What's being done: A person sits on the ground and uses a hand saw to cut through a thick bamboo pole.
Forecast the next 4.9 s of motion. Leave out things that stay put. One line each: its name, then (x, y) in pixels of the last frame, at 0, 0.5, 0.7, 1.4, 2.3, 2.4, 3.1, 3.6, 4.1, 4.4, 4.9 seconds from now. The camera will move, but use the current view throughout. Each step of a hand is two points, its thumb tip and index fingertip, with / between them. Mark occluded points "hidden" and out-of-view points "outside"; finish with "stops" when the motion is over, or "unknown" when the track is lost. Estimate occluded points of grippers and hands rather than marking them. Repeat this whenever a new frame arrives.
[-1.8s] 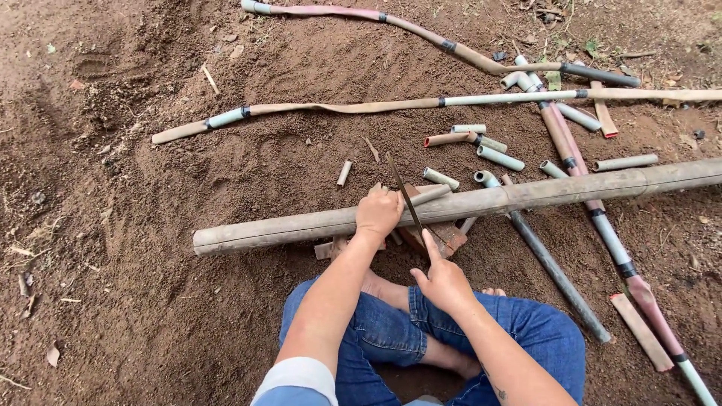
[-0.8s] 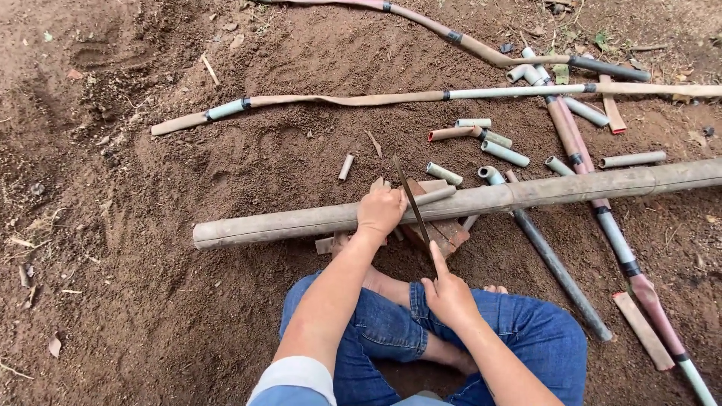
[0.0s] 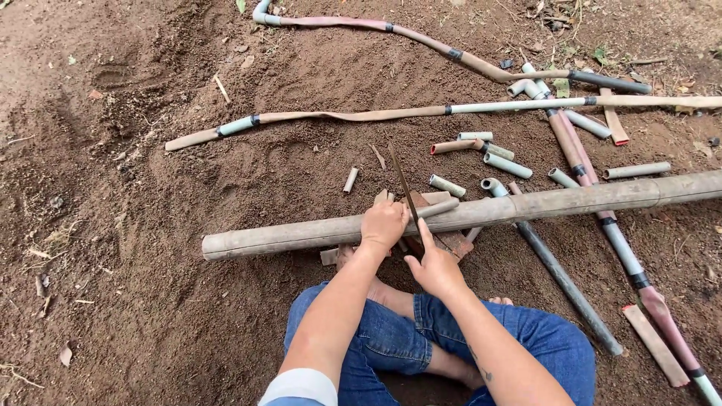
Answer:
thin hand saw with black handle: (414, 214) (416, 221) (418, 223) (425, 239) (428, 238) (427, 237) (424, 243) (415, 246) (413, 249) (422, 240) (409, 246)
short grey plastic pipe: (414, 214) (415, 220) (416, 222) (418, 218) (417, 216) (415, 215) (414, 219) (403, 218) (399, 202) stops
left hand: (407, 206)/(397, 214) (409, 208)/(399, 216) (408, 210)/(399, 218) (406, 209)/(398, 212) (410, 219)/(401, 214) (407, 223)/(402, 212) (393, 244)/(389, 216) (398, 232)/(392, 224) (386, 221)/(385, 210) (391, 215)/(387, 205) (397, 210)/(385, 222)
right hand: (411, 260)/(425, 222) (415, 269)/(429, 233) (416, 273)/(429, 237) (418, 295)/(438, 255) (427, 293)/(443, 253) (426, 294)/(442, 255) (422, 296)/(435, 256) (416, 298)/(426, 258) (423, 295)/(435, 261) (430, 288)/(438, 271) (425, 292)/(433, 274)

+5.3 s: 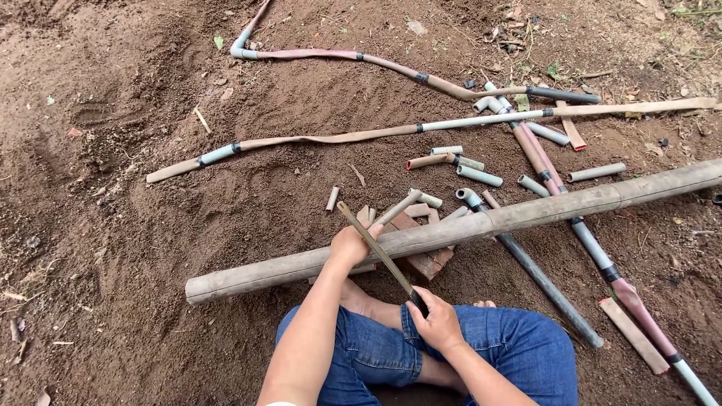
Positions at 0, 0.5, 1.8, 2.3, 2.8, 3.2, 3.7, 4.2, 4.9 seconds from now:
thin hand saw with black handle: (388, 262) (389, 262) (402, 241) (401, 240) (396, 241) (400, 242) (396, 244) (394, 243) (388, 239)
short grey plastic pipe: (382, 220) (387, 224) (391, 235) (391, 244) stops
left hand: (380, 225)/(371, 222) (382, 225)/(372, 243) (385, 237)/(375, 243) (385, 236)/(374, 249) (381, 259)/(375, 256) (390, 251)/(378, 252) (382, 235)/(373, 249) (384, 235)/(376, 242) (384, 238)/(375, 243)
right hand: (410, 305)/(415, 286) (409, 305)/(416, 287) (417, 288)/(418, 254) (421, 288)/(419, 258) (418, 293)/(414, 258) (418, 296)/(416, 261) (418, 294)/(414, 261) (415, 290)/(410, 257) (413, 284)/(407, 253)

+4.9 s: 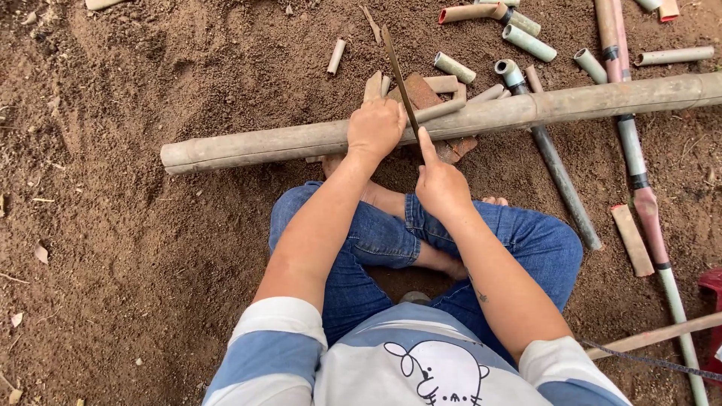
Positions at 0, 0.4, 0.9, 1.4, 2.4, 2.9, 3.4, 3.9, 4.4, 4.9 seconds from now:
thin hand saw with black handle: (408, 109) (420, 137) (422, 143) (419, 131) (425, 136) (420, 136) (413, 123) (410, 108) (409, 109) (412, 124)
right hand: (429, 167)/(429, 129) (439, 194)/(440, 161) (440, 199)/(440, 165) (437, 192)/(437, 155) (439, 188)/(440, 154) (427, 190)/(434, 150) (417, 179)/(427, 136) (410, 165)/(422, 121) (413, 166)/(424, 124) (410, 178)/(424, 136)

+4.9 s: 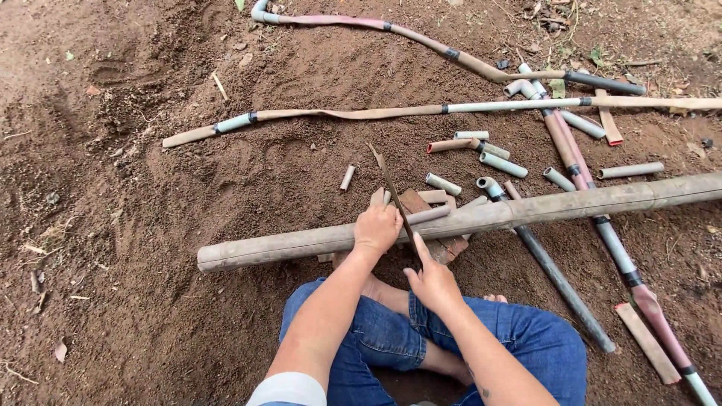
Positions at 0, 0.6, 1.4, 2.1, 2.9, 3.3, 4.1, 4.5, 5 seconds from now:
left hand: (402, 211)/(392, 216) (399, 209)/(390, 213) (399, 209)/(388, 214) (395, 209)/(388, 212) (398, 206)/(389, 211) (400, 210)/(390, 215) (397, 219)/(388, 221) (396, 231)/(388, 224) (395, 232)/(389, 221)
right hand: (409, 272)/(419, 235) (408, 270)/(417, 234) (404, 267)/(413, 230) (408, 286)/(420, 246) (411, 289)/(422, 252) (406, 264)/(417, 229) stops

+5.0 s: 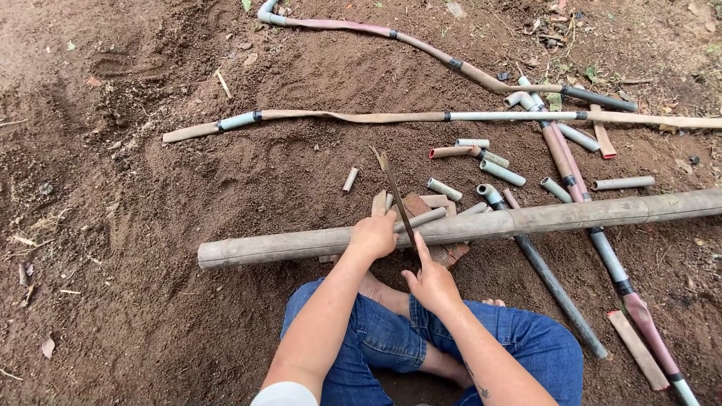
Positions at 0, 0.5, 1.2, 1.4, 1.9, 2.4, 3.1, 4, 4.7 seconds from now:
left hand: (395, 237)/(389, 226) (398, 220)/(386, 229) (396, 221)/(385, 231) (400, 219)/(387, 223) (405, 216)/(392, 216) (397, 217)/(387, 222) (395, 210)/(386, 214) (391, 215)/(383, 220) (390, 215)/(381, 220)
right hand: (407, 273)/(420, 233) (407, 276)/(421, 238) (406, 271)/(421, 230) (407, 272)/(422, 231) (406, 266)/(421, 228) (400, 266)/(415, 229) (407, 283)/(416, 247) (406, 263)/(407, 232) (407, 272)/(408, 241)

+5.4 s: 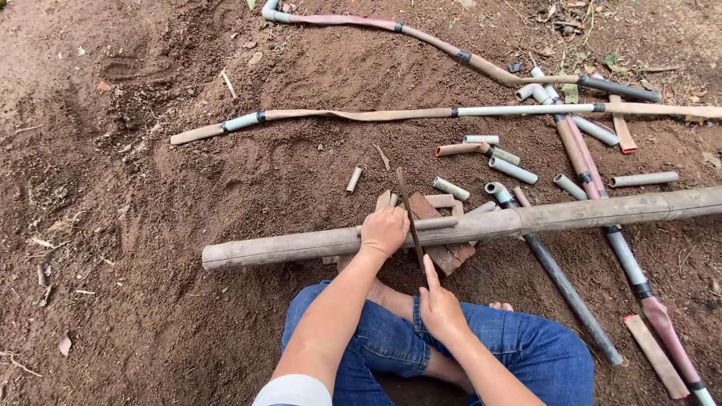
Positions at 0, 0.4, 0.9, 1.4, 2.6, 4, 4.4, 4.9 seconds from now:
thin hand saw with black handle: (416, 240) (408, 217) (405, 214) (408, 222) (407, 224) (413, 226) (416, 239) (410, 228)
right hand: (425, 288)/(429, 252) (418, 262)/(420, 230) (415, 256)/(418, 227) (418, 262)/(421, 231) (410, 270)/(421, 234) (416, 276)/(427, 240) (414, 291)/(427, 252) (406, 282)/(422, 243)

